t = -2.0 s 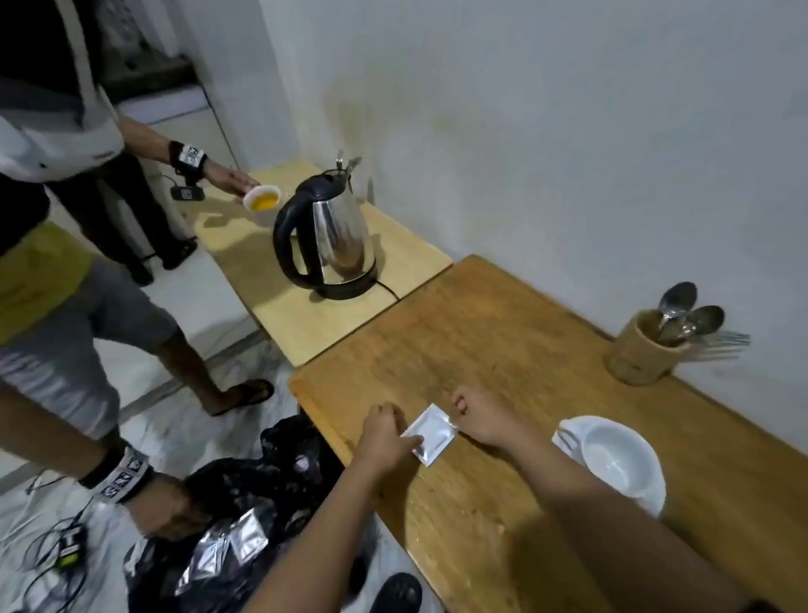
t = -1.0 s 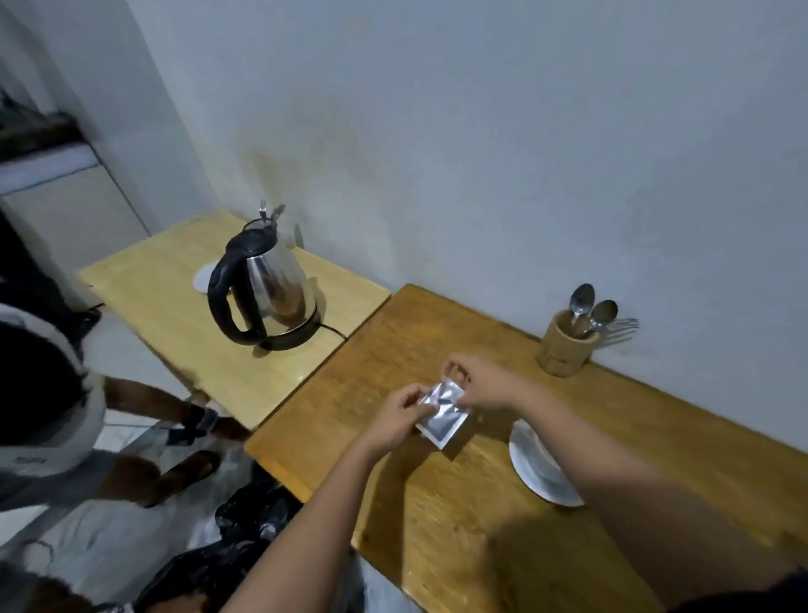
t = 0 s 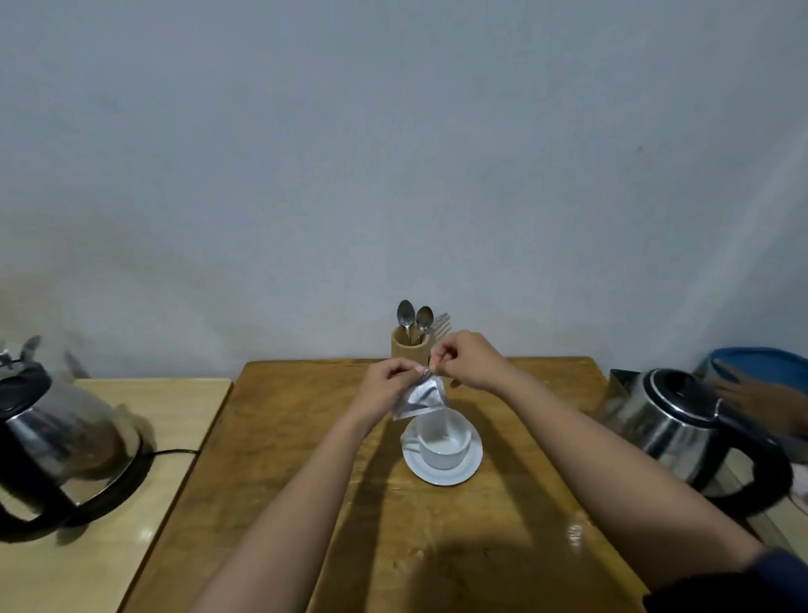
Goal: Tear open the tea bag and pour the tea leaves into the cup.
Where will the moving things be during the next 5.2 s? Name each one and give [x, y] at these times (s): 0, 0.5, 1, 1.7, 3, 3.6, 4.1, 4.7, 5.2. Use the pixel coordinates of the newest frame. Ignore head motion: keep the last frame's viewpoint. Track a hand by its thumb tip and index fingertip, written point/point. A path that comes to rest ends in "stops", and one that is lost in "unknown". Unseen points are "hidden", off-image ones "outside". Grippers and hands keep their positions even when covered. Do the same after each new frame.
silver foil tea sachet: [419, 397] [395, 402] [359, 394] [300, 391] [339, 378] [458, 380] [467, 408] [444, 410] [444, 417]
narrow silver foil strip: hidden [415, 398] hidden hidden [347, 537] stops
left hand: [423, 371]/[429, 371] [399, 379]/[406, 381] [363, 374]/[370, 374] [296, 371]/[299, 372] [331, 365]/[332, 361] [445, 374]/[447, 374] [458, 410]/[460, 384] [442, 417]/[441, 418] [434, 419]/[440, 416]
right hand: [438, 366]/[431, 370] [416, 374]/[411, 385] [385, 391]/[374, 395] [351, 384]/[338, 381] [343, 419]/[345, 408] [469, 388]/[468, 382] [478, 403]/[481, 399] [450, 406]/[449, 406] [457, 406]/[453, 415]

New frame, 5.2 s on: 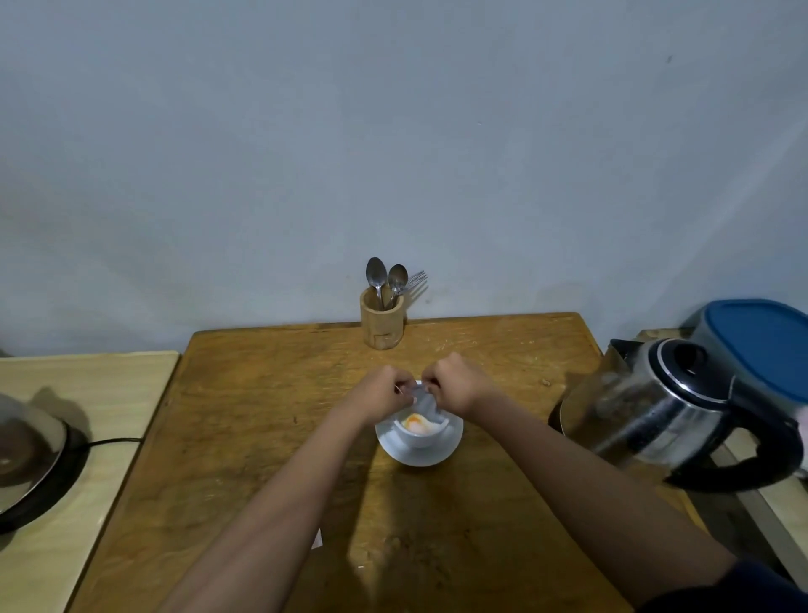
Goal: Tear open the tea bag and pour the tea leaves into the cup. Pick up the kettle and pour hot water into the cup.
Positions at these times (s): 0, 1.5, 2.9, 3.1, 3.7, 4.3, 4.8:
silver foil tea sachet: [420, 397] [391, 435] outside outside stops
steel electric kettle with black handle: [659, 417] [659, 417] [659, 417] [659, 417] [659, 417] [647, 420] [633, 405]
left hand: [410, 399]/[416, 394] [408, 384]/[413, 384] [301, 515]/[295, 494] [342, 439]/[338, 422] [386, 405]/[394, 418] [387, 406]/[396, 417] [392, 411]/[396, 415]
right hand: [436, 384]/[431, 393] [431, 385]/[427, 395] [345, 465]/[340, 446] [443, 368]/[438, 360] outside/[774, 409] [801, 437]/[774, 442] [777, 383]/[752, 407]

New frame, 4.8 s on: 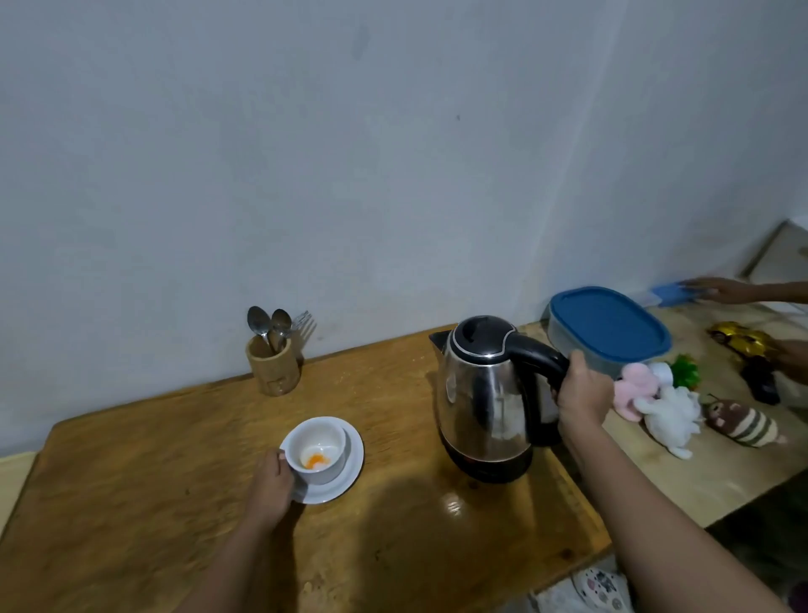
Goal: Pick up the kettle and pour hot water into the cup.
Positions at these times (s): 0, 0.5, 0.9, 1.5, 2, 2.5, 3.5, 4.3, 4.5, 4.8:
steel electric kettle with black handle: [489, 394] [424, 404] [402, 422] [394, 427] [397, 434] stops
right hand: [572, 353]/[558, 375] [488, 332]/[483, 363] [443, 336]/[444, 370] [414, 338]/[426, 371] [412, 345]/[424, 379] stops

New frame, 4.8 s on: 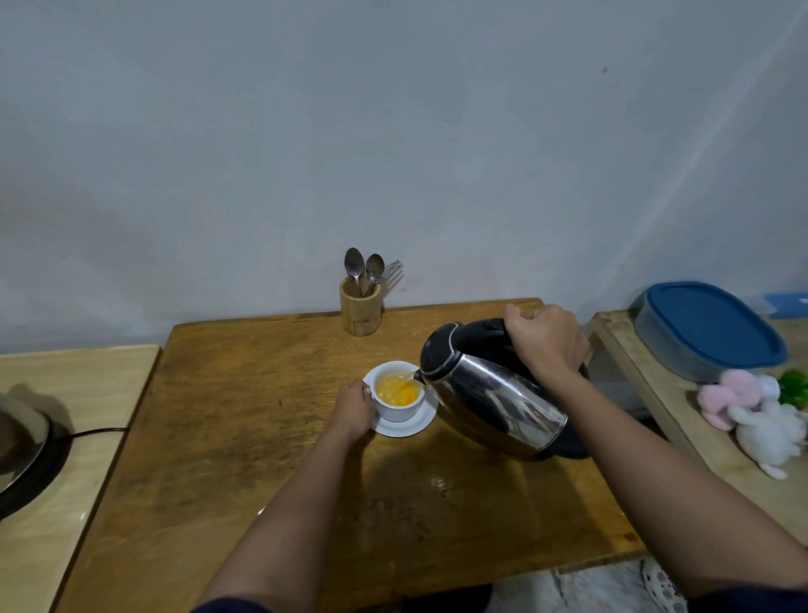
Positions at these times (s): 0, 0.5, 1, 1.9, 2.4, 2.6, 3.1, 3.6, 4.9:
steel electric kettle with black handle: [492, 388] [491, 390] [489, 389] [485, 390] [488, 391] [487, 390] [498, 375] [568, 360] [590, 385]
right hand: [517, 307]/[528, 342] [516, 308]/[524, 341] [514, 308]/[523, 342] [507, 308]/[515, 342] [508, 307]/[519, 340] [521, 307]/[526, 340] [586, 313]/[571, 343] [685, 329]/[655, 350] [716, 391]/[700, 398]

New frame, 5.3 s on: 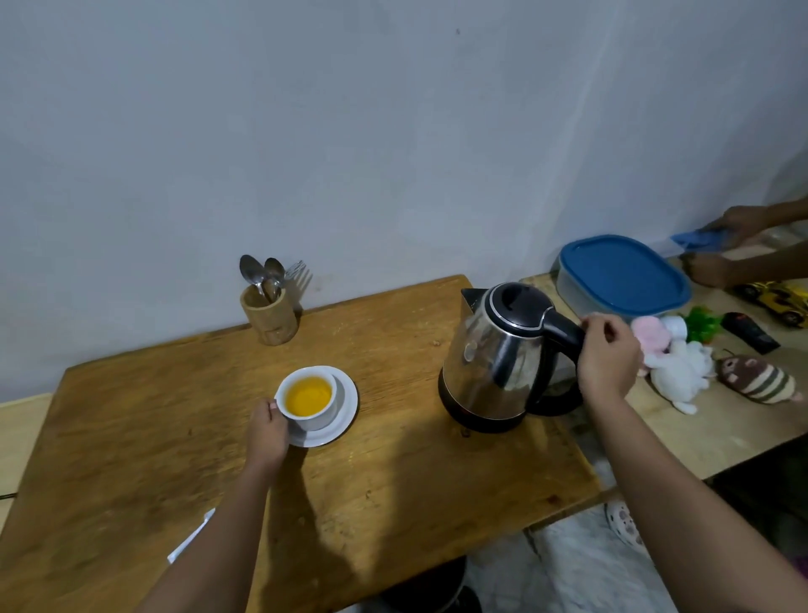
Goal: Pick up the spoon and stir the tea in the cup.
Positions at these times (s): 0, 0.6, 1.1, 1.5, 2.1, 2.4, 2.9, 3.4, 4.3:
large metal spoon: [256, 278] [256, 278] [256, 278] [252, 282] [242, 251] [302, 354] [309, 383] [297, 384] [309, 382]
right hand: [598, 320]/[580, 320] [338, 280]/[328, 283] [261, 294]/[262, 299] [259, 290]/[266, 293] [243, 261]/[248, 269] [327, 344]/[326, 357] [314, 373]/[315, 369] [290, 365]/[292, 370] [308, 346]/[310, 357]

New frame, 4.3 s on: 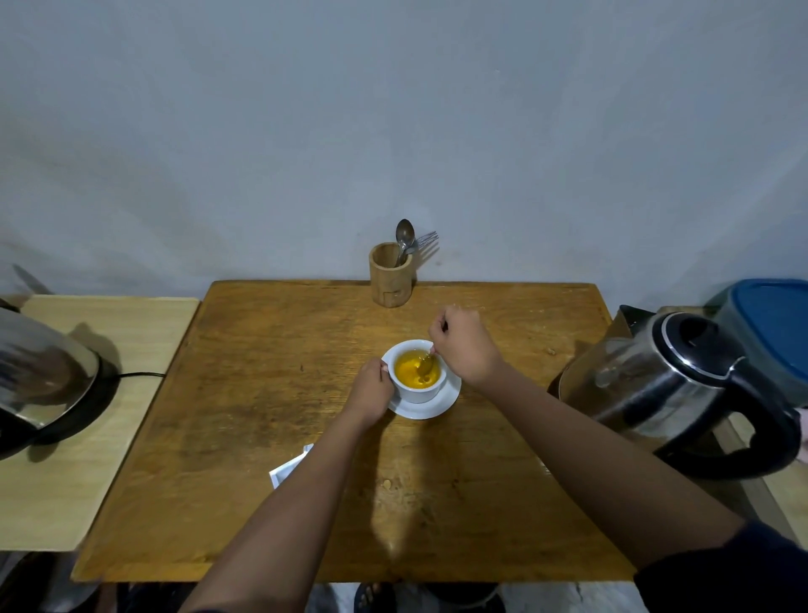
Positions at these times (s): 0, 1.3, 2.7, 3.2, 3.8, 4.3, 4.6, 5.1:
large metal spoon: [429, 358] [411, 364] [426, 360] [419, 370] [410, 363] [419, 363] [423, 352] [431, 341]
right hand: [436, 322]/[435, 333] [404, 352]/[408, 361] [421, 342]/[419, 350] [416, 355]/[412, 363] [409, 346]/[406, 355] [418, 346]/[414, 355] [427, 333]/[426, 340] [450, 317]/[447, 325]

